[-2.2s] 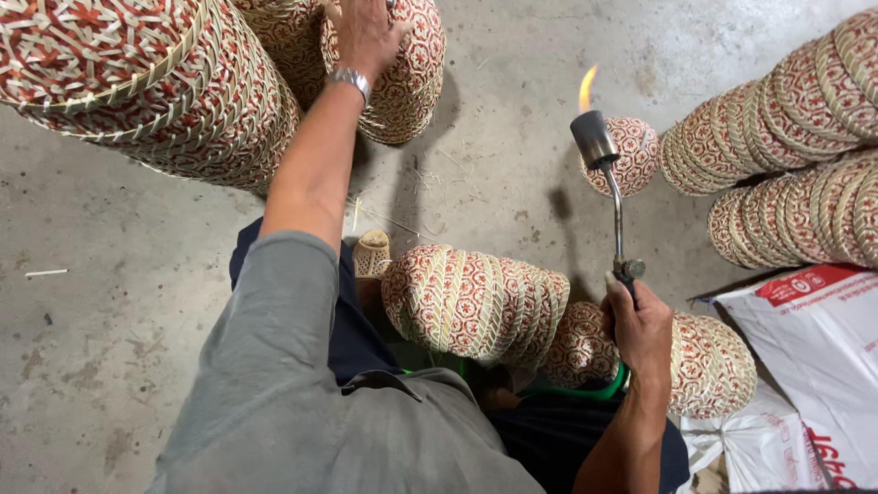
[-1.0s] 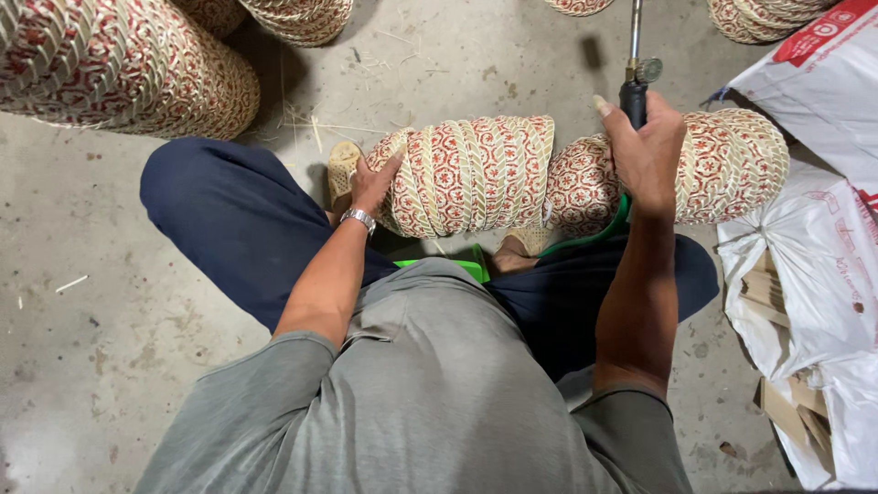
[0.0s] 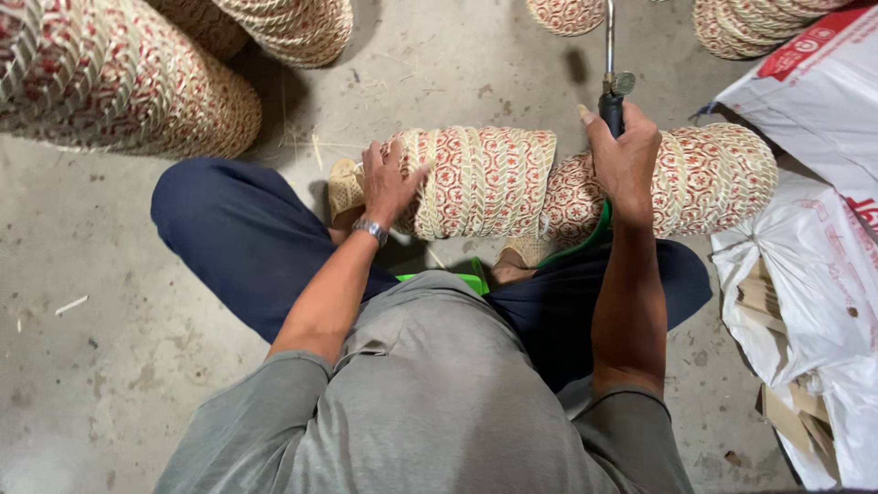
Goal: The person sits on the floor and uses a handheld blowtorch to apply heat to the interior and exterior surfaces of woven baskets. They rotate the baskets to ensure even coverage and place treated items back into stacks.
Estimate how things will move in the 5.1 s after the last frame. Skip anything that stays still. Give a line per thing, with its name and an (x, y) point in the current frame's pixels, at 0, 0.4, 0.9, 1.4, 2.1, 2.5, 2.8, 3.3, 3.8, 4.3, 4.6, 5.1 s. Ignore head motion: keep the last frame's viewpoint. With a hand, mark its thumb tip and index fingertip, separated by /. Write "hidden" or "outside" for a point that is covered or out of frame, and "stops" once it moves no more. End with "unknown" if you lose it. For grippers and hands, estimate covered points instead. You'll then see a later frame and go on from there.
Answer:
gas blowtorch with green hose: (610, 69) (634, 70) (469, 96) (445, 96) (562, 84) (528, 79) (599, 62) (641, 66) (600, 54) (500, 18) (532, 30) (461, 50)
red and cream woven basket: hidden hidden (457, 168) (473, 156) (522, 138) (521, 147) (471, 134) (491, 124) (466, 123) (410, 90) outside outside
red and cream woven basket: hidden hidden (412, 163) (398, 165) (417, 153) (394, 165) (365, 137) (359, 108) stops
long stack of nested woven baskets: (466, 182) (475, 176) (502, 165) (507, 166) (543, 169) (543, 180) (445, 194) stops
short stack of nested woven baskets: hidden hidden (380, 170) (382, 170) (367, 185) (366, 190) (391, 203) (387, 176) (350, 202) stops
left hand: (429, 171)/(400, 141) (423, 165)/(392, 131) (369, 154)/(348, 160) (400, 161)/(374, 140) (453, 157)/(408, 111) (445, 159)/(398, 111) (377, 133)/(364, 112) (432, 148)/(413, 116) (467, 218)/(414, 141) (358, 124)/(339, 93) (278, 25)/(282, 20) outside
right hand: (588, 113)/(596, 127) (602, 116)/(616, 131) (450, 149)/(462, 144) (420, 161)/(446, 160) (499, 143)/(517, 143) (467, 149)/(488, 150) (514, 138)/(531, 136) (543, 128)/(562, 130) (519, 123)/(537, 120) (474, 117)/(477, 111) (531, 120)/(537, 137) (488, 121)/(517, 129)

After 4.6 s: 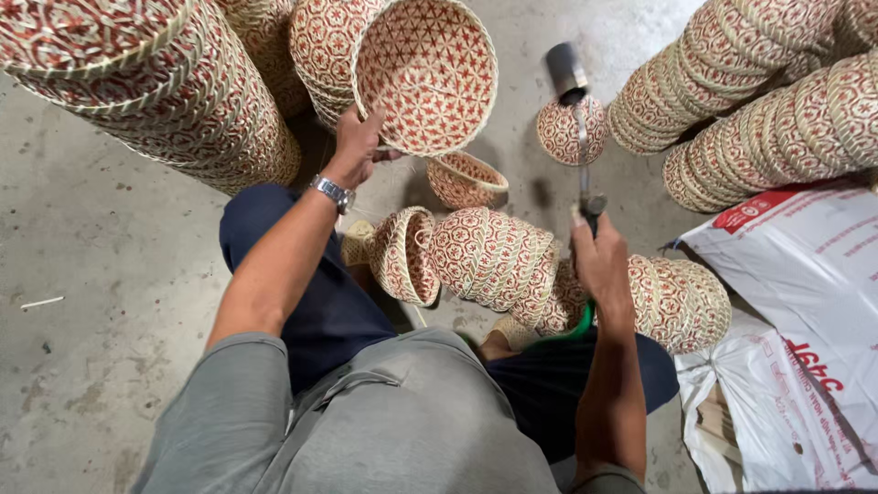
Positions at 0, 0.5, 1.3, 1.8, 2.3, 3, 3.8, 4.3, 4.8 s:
gas blowtorch with green hose: (583, 154) (527, 155) (541, 141) (558, 129) (555, 127) (515, 124) (502, 141) (490, 156) (587, 115)
red and cream woven basket: (425, 75) (402, 46) (417, 57) (431, 69) (444, 93) (460, 105) (453, 81) (451, 80) (478, 112)
left hand: (382, 104)/(381, 101) (362, 76)/(359, 66) (375, 83)/(374, 68) (380, 94)/(381, 78) (392, 101)/(389, 84) (408, 111)/(410, 103) (406, 112)/(386, 82) (405, 117)/(386, 88) (447, 166)/(435, 144)
right hand: (574, 215)/(571, 230) (540, 209)/(557, 220) (554, 198)/(565, 197) (569, 190)/(576, 200) (562, 182)/(571, 194) (531, 183)/(544, 182) (503, 197)/(518, 201) (500, 204)/(514, 207) (541, 178)/(548, 196)

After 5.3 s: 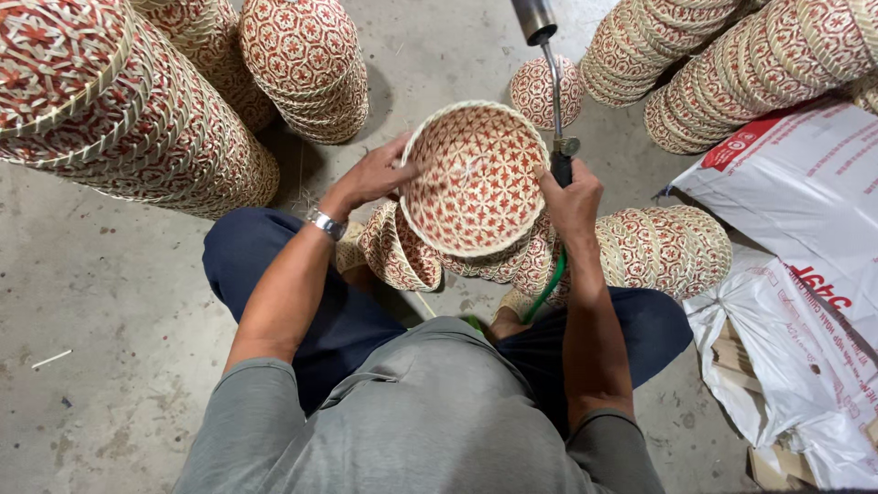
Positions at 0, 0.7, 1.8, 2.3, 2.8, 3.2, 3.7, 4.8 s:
gas blowtorch with green hose: (556, 96) (485, 135) (508, 114) (487, 124) (461, 137) (445, 140) (460, 158) (524, 144)
red and cream woven basket: (475, 178) (451, 122) (399, 88) (403, 76) (395, 66) (395, 58) (367, 59) (384, 61)
left hand: (424, 162)/(419, 133) (401, 148)/(403, 138) (366, 125)/(360, 110) (370, 130)/(363, 113) (362, 118)/(352, 103) (357, 116)/(344, 102) (340, 112)/(329, 104) (318, 70)/(311, 73)
right hand: (538, 169)/(555, 177) (502, 187)/(513, 192) (526, 161)/(536, 184) (502, 167)/(514, 181) (485, 175)/(502, 187) (473, 184)/(492, 196) (490, 198)/(510, 215) (550, 188)/(555, 221)

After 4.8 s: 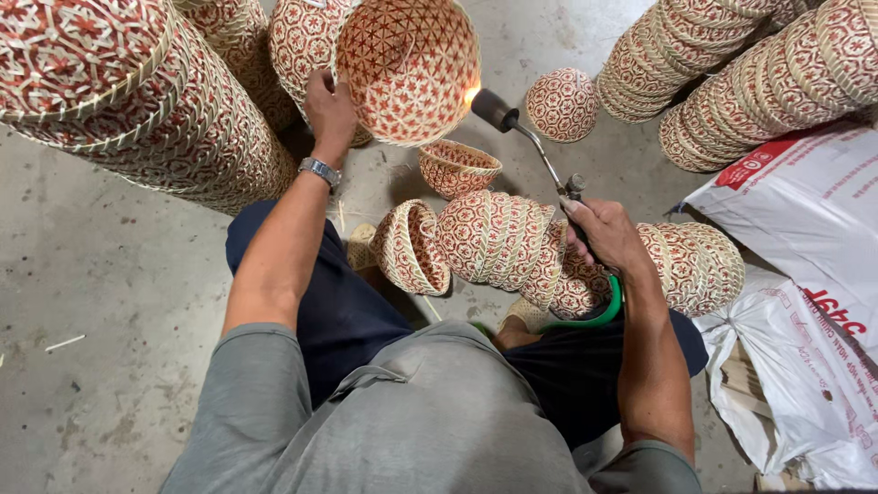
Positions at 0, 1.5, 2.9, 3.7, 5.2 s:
gas blowtorch with green hose: (543, 156) (507, 167) (534, 156) (549, 146) (532, 149)
red and cream woven basket: (407, 69) (385, 99) (409, 120) (397, 82) (392, 87)
left hand: (343, 74)/(335, 77) (370, 71)/(374, 66) (377, 82)/(379, 95) (315, 53)/(336, 55) (340, 48)/(348, 70)
right hand: (567, 201)/(571, 234) (543, 216)/(549, 242) (569, 204)/(569, 232) (582, 200)/(579, 232) (579, 202)/(579, 233)

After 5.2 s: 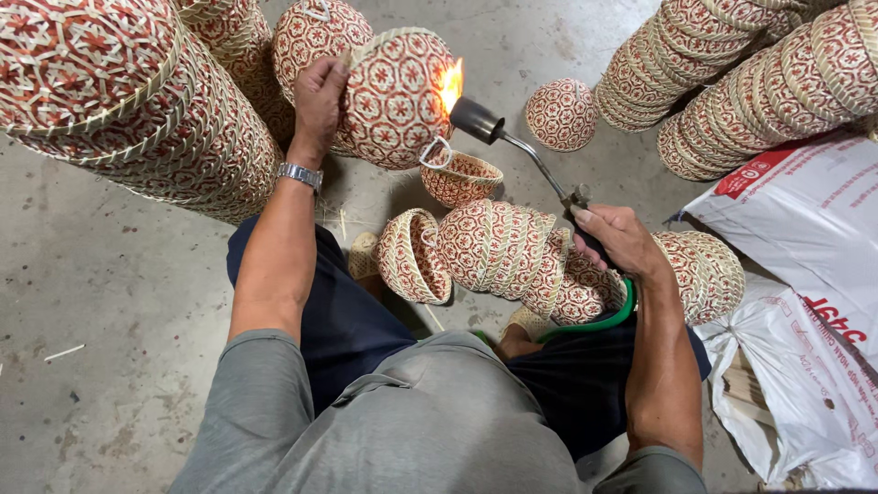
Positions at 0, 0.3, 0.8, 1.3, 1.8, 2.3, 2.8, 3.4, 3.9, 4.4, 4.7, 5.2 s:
gas blowtorch with green hose: (532, 158) (523, 153) (537, 162) (502, 168) (531, 160) (538, 168) (571, 144) (547, 169) (521, 163) (604, 123) (581, 103) (575, 91)
red and cream woven basket: (394, 99) (408, 106) (405, 91) (396, 102) (405, 76) (405, 66) (404, 62) (405, 89) (420, 91) (351, 15) (322, 1) (327, 17)
left hand: (343, 62)/(351, 83) (381, 82)/(386, 89) (356, 78)/(368, 78) (355, 99)/(369, 88) (343, 103)/(354, 84) (330, 69)/(341, 53) (322, 40)/(334, 36) (333, 46)/(349, 48) (364, 62)/(377, 71) (302, 33)/(309, 23) (267, 38)/(278, 26) (282, 56)/(283, 65)
right hand: (580, 210)/(580, 240) (564, 200)/(568, 230) (570, 210)/(570, 235) (545, 213)/(546, 236) (570, 216)/(572, 244) (581, 213)/(584, 244) (606, 205)/(600, 235) (590, 212)/(594, 243) (571, 204)/(580, 233) (625, 171)/(621, 203) (606, 153)/(604, 184) (602, 140)/(600, 171)

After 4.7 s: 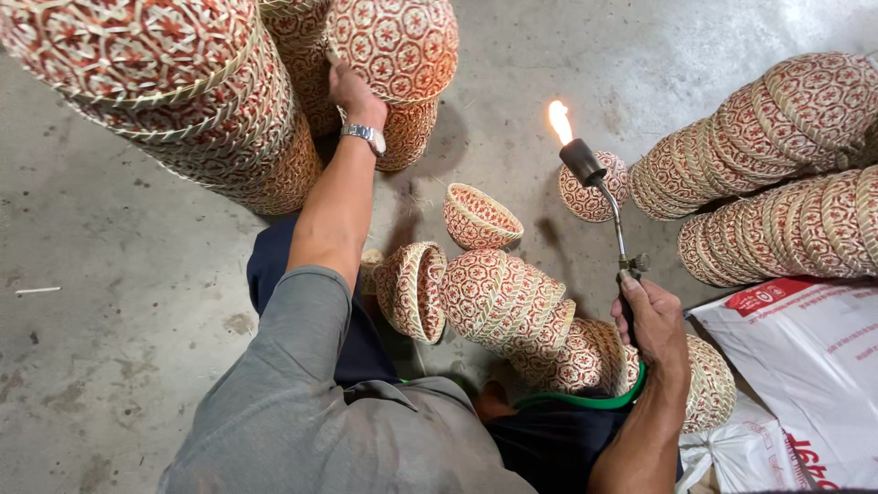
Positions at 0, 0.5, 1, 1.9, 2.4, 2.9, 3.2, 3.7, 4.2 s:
gas blowtorch with green hose: (615, 220) (613, 205) (612, 205) (735, 197) (731, 194) (753, 231) (758, 249) (755, 258) (762, 278)
red and cream woven basket: (392, 41) (392, 56) (396, 44) (414, 59) (425, 69) (422, 79) stops
left hand: (329, 56)/(343, 45) (338, 76)/(336, 81) (429, 59)/(370, 16) (437, 69)/(392, 22) (448, 72)/(408, 36) (592, 488)/(635, 463) outside/(637, 464) outside/(647, 455) (544, 265)/(538, 268)
right hand: (626, 277)/(615, 305) (625, 262)/(615, 290) (622, 261)/(614, 290) (714, 250)/(693, 273) (711, 248)/(693, 267) (731, 271)/(713, 296) (737, 288)/(716, 307) (737, 297)/(720, 317) (750, 296)/(731, 315)

